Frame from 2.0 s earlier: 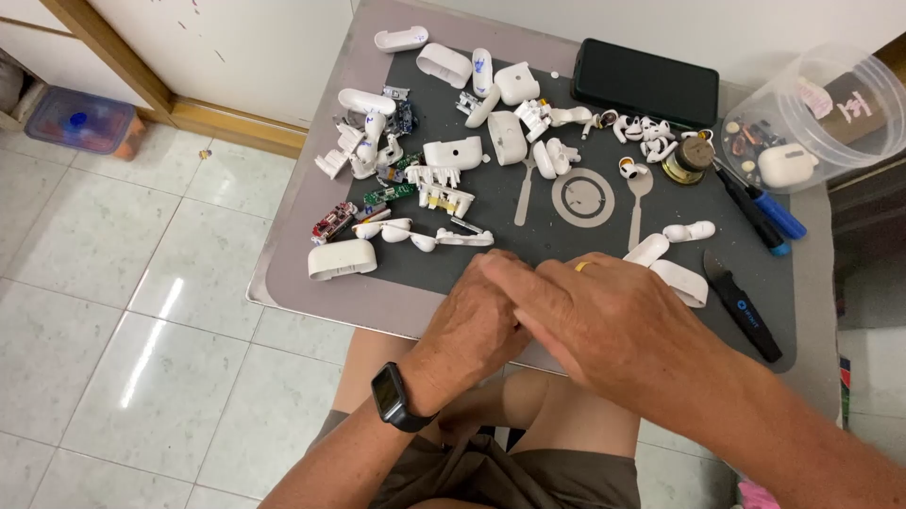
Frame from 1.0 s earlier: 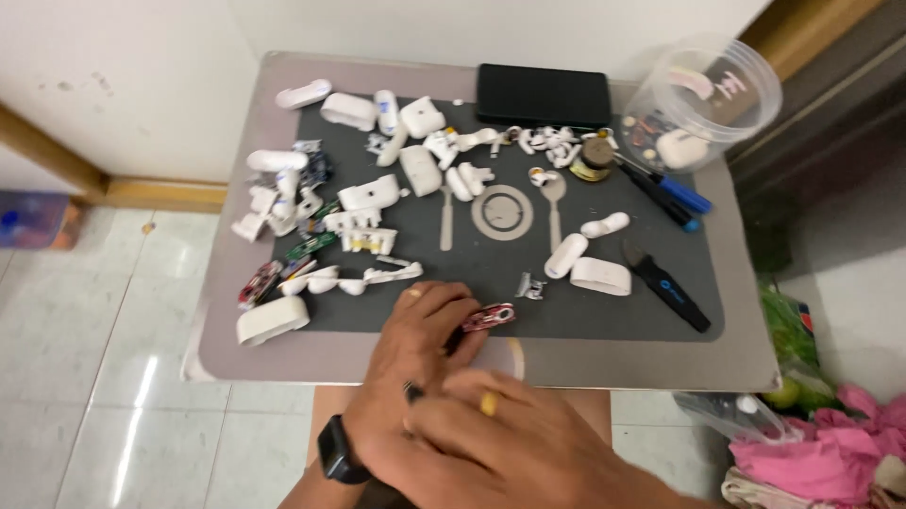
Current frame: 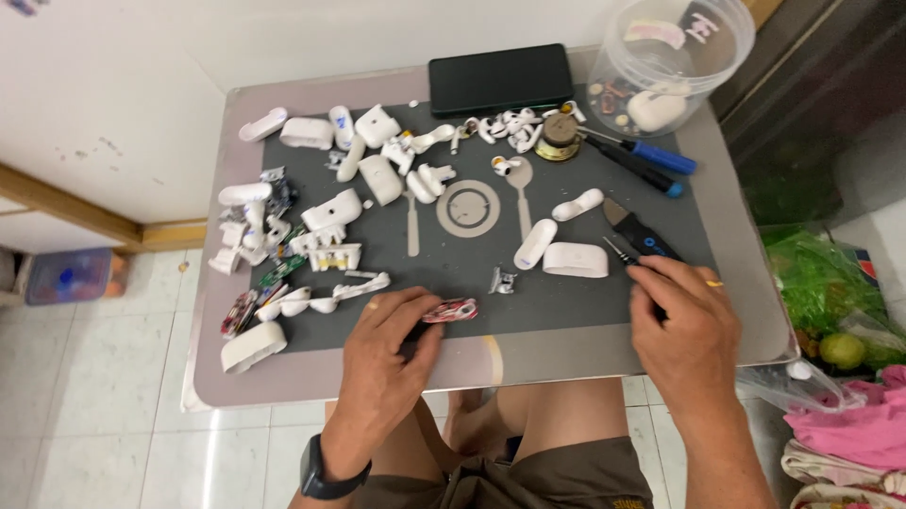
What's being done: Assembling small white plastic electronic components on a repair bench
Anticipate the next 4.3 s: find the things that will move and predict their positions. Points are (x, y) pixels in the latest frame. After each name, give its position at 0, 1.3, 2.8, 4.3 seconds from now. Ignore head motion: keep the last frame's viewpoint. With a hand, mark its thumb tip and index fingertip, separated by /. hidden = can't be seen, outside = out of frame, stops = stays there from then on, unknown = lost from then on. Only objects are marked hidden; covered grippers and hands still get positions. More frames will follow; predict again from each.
black precision screwdriver: (634, 266) (650, 291) (655, 291) (671, 307)
red circuit board: (450, 311) (429, 307) hidden hidden
white case lid with blue mark: (535, 243) (535, 243) (539, 236) (613, 285)
left hand: (434, 323)/(439, 303) (428, 320)/(420, 294) (531, 254)/(529, 242) (504, 289)/(521, 289)
right hand: (646, 278)/(632, 265) (642, 276)/(633, 270) (680, 276)/(677, 266) (637, 280)/(626, 244)

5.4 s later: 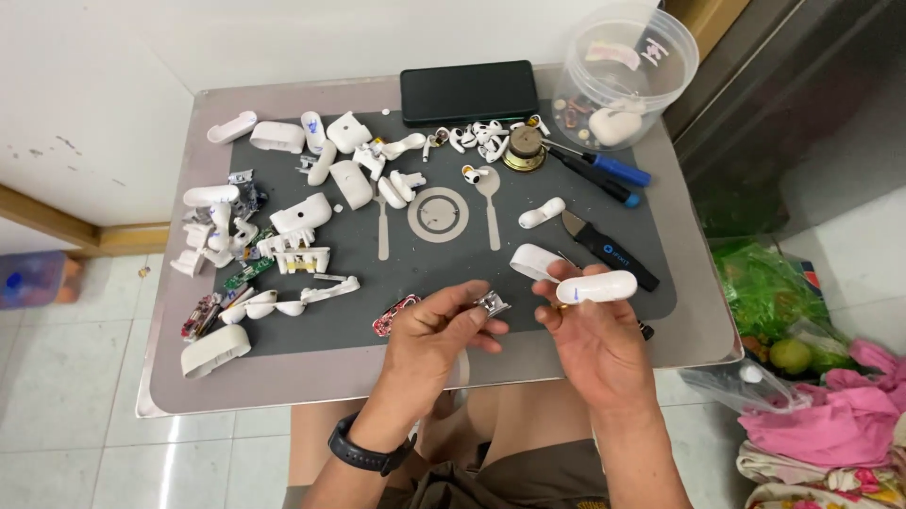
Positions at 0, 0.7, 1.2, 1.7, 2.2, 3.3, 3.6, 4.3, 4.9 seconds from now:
white case lid with blue mark: (596, 288) (566, 288) (582, 287) (579, 287) (580, 292) (547, 318) (545, 319) (546, 318) (526, 314)
left hand: (480, 313)/(487, 288) (474, 318)/(482, 284) (474, 317)/(488, 288) (488, 325)/(495, 310) (489, 318)/(481, 305) (492, 325)/(489, 292) (488, 325)/(493, 305) (498, 325)/(494, 290) (497, 328)/(491, 294)
right hand: (587, 300)/(586, 275) (586, 282)/(568, 275) (599, 281)/(567, 254) (595, 278)/(558, 260) (595, 289)/(565, 264) (552, 326)/(540, 293) (552, 325)/(536, 293) (550, 330)/(537, 294) (504, 320)/(503, 294)

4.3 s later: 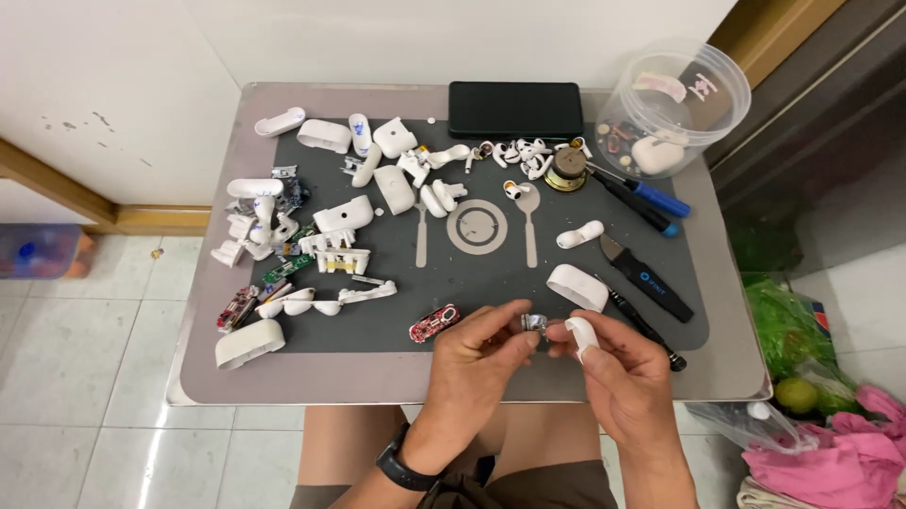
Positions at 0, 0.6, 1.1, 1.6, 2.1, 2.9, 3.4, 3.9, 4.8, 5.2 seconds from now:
white case lid with blue mark: (583, 338) (563, 332) (571, 344) (574, 348) stops
small metal hinge: (534, 324) (525, 327) (536, 331) (535, 330) (540, 337) (536, 335) (536, 337) (537, 338) (543, 332) (547, 336)
left hand: (534, 341)/(533, 306) (532, 344)/(528, 309) (529, 346)/(537, 319) (528, 347)/(533, 316) (518, 336)/(526, 306) (522, 344)/(529, 317) (519, 342)/(531, 319) (527, 347)/(536, 320) (535, 352)/(532, 309) (529, 341)/(539, 330)
right hand: (587, 351)/(576, 313) (541, 336)/(540, 310) (549, 339)/(541, 351) (548, 339)/(538, 337) (553, 344)/(541, 348) (549, 343)/(538, 343) (548, 345)/(539, 345) (547, 343)/(537, 348) (552, 339)/(544, 331) (557, 344)/(547, 342)

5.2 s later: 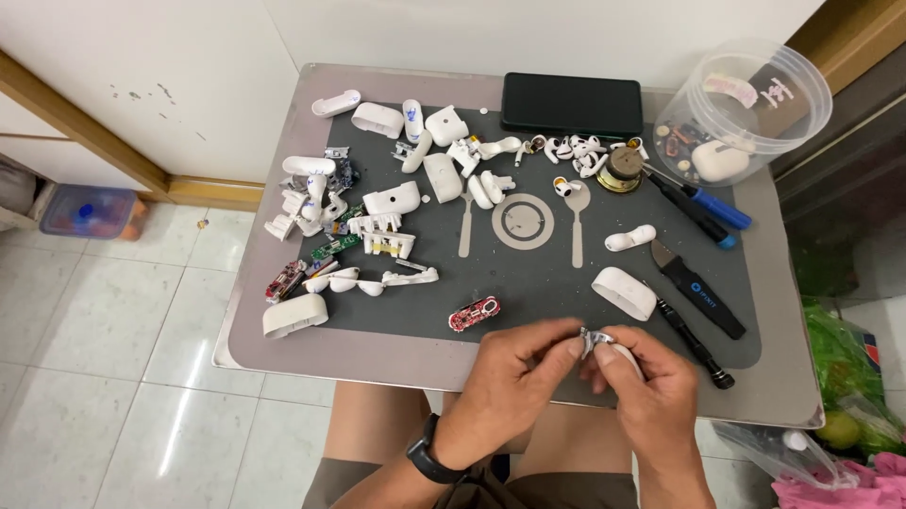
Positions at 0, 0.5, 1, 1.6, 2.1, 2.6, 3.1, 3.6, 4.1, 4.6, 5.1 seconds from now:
white case lid with blue mark: (623, 358) (621, 355) (619, 356) (609, 361) (635, 338) (639, 340) (631, 339) (620, 338) (624, 336) (629, 333) (633, 330)
small metal hinge: (593, 339) (590, 333) (589, 333) (583, 333) (577, 338) (577, 341) (583, 346) (615, 333) (622, 332) (629, 330) (631, 329)
left hand: (577, 342)/(587, 332) (585, 348)/(588, 341) (583, 349)/(594, 347) (582, 346)/(582, 338) (567, 338)/(572, 347) (566, 340)/(568, 355) (571, 345)/(574, 354) (604, 335)/(606, 348) (613, 334)/(600, 354) (619, 336)/(604, 353) (625, 339)/(598, 354)
right hand: (601, 348)/(590, 346) (600, 341)/(593, 333) (594, 344)/(584, 337) (590, 348)/(589, 346) (666, 309)/(630, 297) (670, 306)/(632, 292) (653, 307)/(620, 294) (641, 306)/(609, 289) (646, 305)/(614, 287) (655, 304)/(629, 295) (662, 305)/(632, 289)

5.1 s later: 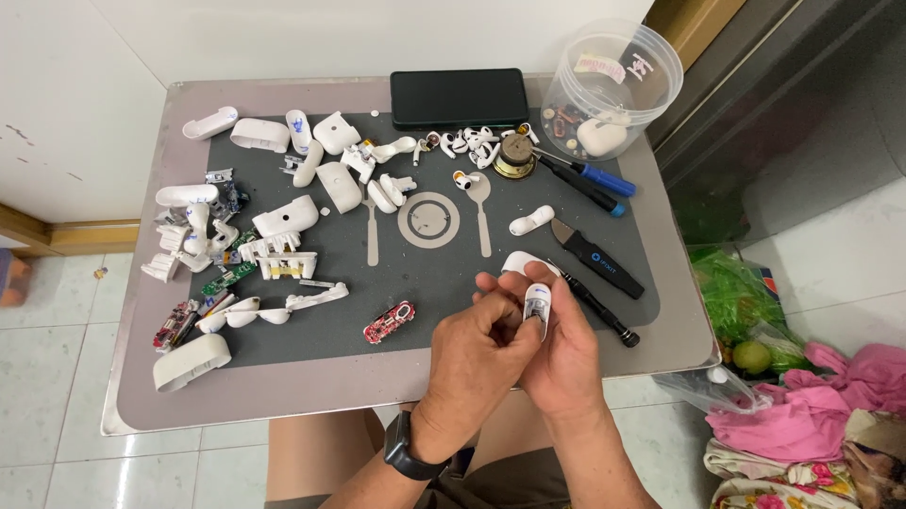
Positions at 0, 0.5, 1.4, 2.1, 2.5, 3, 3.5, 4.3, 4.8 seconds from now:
white case lid with blue mark: (537, 311) (536, 312) (541, 320) (538, 320) (537, 318) (533, 319) (508, 301) (533, 317) (533, 318)
small metal hinge: (535, 310) (535, 310) (539, 317) (535, 316) (535, 315) (528, 310) (504, 304) (539, 324) (536, 325)
left hand: (532, 321)/(509, 340) (535, 324)/(515, 339) (532, 331)/(537, 330) (518, 326)/(510, 353) (521, 324)/(529, 343) (527, 326)/(520, 335) (497, 314)/(497, 320) (530, 333)/(516, 305) (526, 332)/(518, 304)
right hand: (558, 282)/(529, 272) (555, 285)/(526, 268) (559, 289)/(523, 276) (557, 289)/(524, 279) (557, 285)/(525, 277) (544, 295)/(524, 282) (515, 307)/(513, 278) (546, 310)/(537, 294) (542, 311)/(532, 299)

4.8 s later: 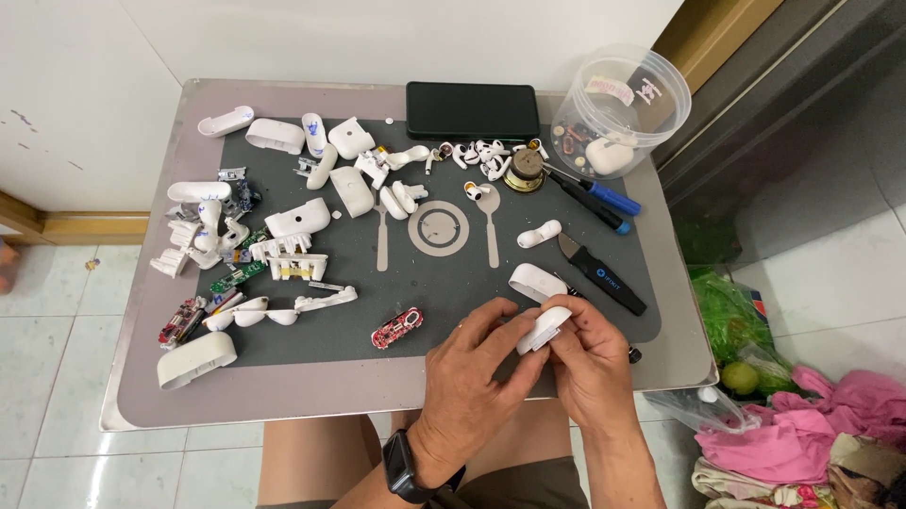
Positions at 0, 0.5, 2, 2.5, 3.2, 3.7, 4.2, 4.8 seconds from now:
small metal hinge: (546, 336) hidden (536, 328) (530, 329) (527, 326) (525, 324) (523, 320) (530, 323)
left hand: (538, 343)/(532, 315) (535, 344)/(536, 312) (533, 348)/(538, 316) (510, 328)/(519, 308) (524, 342)/(521, 309) (510, 331)/(521, 316) (513, 323)/(523, 315) (518, 330)/(525, 315)
right hand: (552, 323)/(542, 310) (551, 322)/(543, 307) (545, 315)/(543, 299) (541, 319)/(533, 304) (545, 317)/(544, 299) (538, 321)/(535, 305) (534, 332)/(530, 291) (532, 340)/(532, 294)

